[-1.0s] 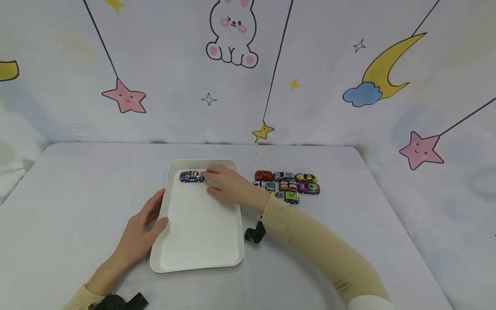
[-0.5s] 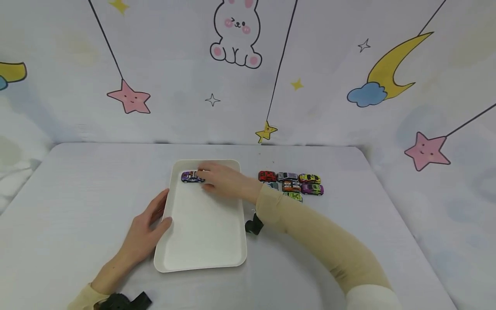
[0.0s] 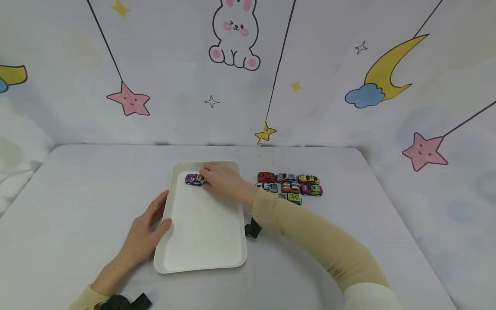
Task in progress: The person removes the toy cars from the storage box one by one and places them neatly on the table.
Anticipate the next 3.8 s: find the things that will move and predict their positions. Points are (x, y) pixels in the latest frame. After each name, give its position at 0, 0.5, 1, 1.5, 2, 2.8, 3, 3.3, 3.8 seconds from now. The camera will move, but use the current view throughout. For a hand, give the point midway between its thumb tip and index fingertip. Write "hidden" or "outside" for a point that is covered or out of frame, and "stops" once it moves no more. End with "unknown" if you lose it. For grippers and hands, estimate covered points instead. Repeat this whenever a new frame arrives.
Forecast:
purple and white toy car: (196, 179) (199, 184) (212, 188) (221, 190) (235, 188) (288, 191) (302, 194) (313, 197) (314, 201)
right hand: (203, 182) (207, 186) (219, 189) (229, 191) (246, 191) (297, 195) (312, 197) (323, 200) (324, 204)

